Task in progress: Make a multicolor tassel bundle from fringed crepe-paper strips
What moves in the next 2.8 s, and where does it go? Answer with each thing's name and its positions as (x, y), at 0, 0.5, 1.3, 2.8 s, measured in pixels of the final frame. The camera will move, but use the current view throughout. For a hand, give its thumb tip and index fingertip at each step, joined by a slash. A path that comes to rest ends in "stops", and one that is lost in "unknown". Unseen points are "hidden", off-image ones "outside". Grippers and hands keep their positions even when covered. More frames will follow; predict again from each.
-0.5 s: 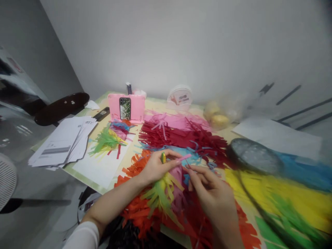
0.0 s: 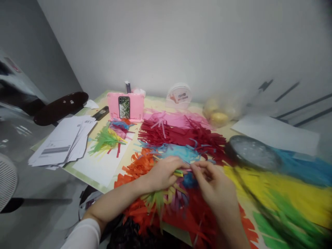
left hand: (187, 174)/(190, 172) (184, 166)/(188, 159) (190, 170)/(188, 174) (185, 167)/(189, 168)
right hand: (190, 165)/(191, 168) (195, 165)/(195, 159) (190, 161)/(191, 162) (186, 168)/(184, 163)

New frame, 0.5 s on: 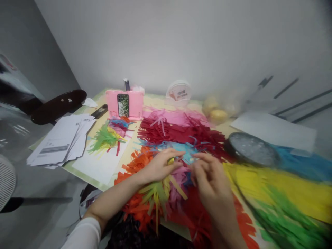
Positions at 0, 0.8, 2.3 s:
left hand: (184, 164)/(188, 156) (191, 167)/(188, 171) (185, 164)/(189, 165)
right hand: (195, 162)/(195, 156) (190, 158)/(191, 159) (186, 165)/(184, 161)

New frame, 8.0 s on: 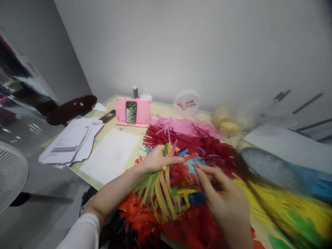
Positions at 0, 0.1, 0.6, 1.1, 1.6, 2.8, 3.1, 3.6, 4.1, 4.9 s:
thin white ribbon: hidden hidden (213, 170) (196, 157) (204, 165) (200, 161) (199, 160) hidden hidden (196, 161)
left hand: (188, 161)/(179, 161) (189, 163)/(179, 162) (196, 175)/(184, 166) (191, 168)/(178, 157) (186, 161)/(181, 157) (191, 170)/(181, 166) (191, 170)/(181, 168) (177, 146)/(171, 142) (185, 155)/(179, 154) (192, 172)/(180, 171)
right hand: (195, 170)/(193, 169) (196, 170)/(194, 170) (226, 165)/(227, 168) (199, 162)/(199, 161) (202, 162)/(201, 160) (189, 165)/(189, 161) (206, 160)/(207, 161) (195, 162)/(195, 163) (189, 161)/(188, 163) (202, 160)/(205, 162)

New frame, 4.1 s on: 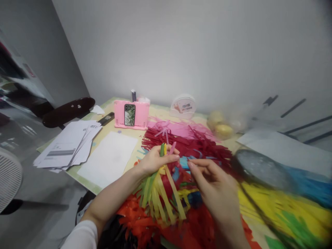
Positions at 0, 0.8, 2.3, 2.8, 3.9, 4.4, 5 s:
thin white ribbon: hidden (195, 163) hidden (198, 158) (207, 166) hidden hidden
left hand: (185, 157)/(178, 156) (191, 174)/(179, 174) (187, 169)/(191, 171) (186, 164)/(184, 161) (188, 172)/(189, 169) (184, 164)/(185, 159) (180, 157)/(181, 153)
right hand: (189, 164)/(188, 166) (201, 162)/(204, 164) unknown

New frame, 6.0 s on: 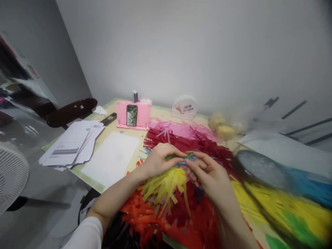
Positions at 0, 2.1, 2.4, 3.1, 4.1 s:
multicolor paper tassel bunch: hidden (191, 211) (181, 191) (197, 201) hidden
multicolor paper tassel bunch: (167, 185) (157, 206) (154, 190) (155, 197) (140, 199)
thin white ribbon: hidden (210, 248) (197, 213) outside (160, 221)
left hand: (185, 160)/(186, 158) (180, 192)/(167, 194) (167, 168)/(156, 170) (162, 172)/(154, 171) (153, 169)/(150, 172)

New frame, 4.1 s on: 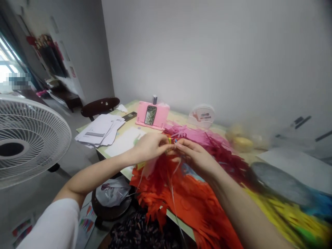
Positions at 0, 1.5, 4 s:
multicolor paper tassel bunch: (158, 165) (154, 170) (156, 152)
thin white ribbon: (173, 180) (193, 155) (219, 180)
left hand: (171, 146)/(167, 150) (172, 156)/(175, 154) (171, 142)/(171, 140)
right hand: (175, 145)/(177, 149) (206, 160)/(201, 162) (289, 187)/(286, 194)

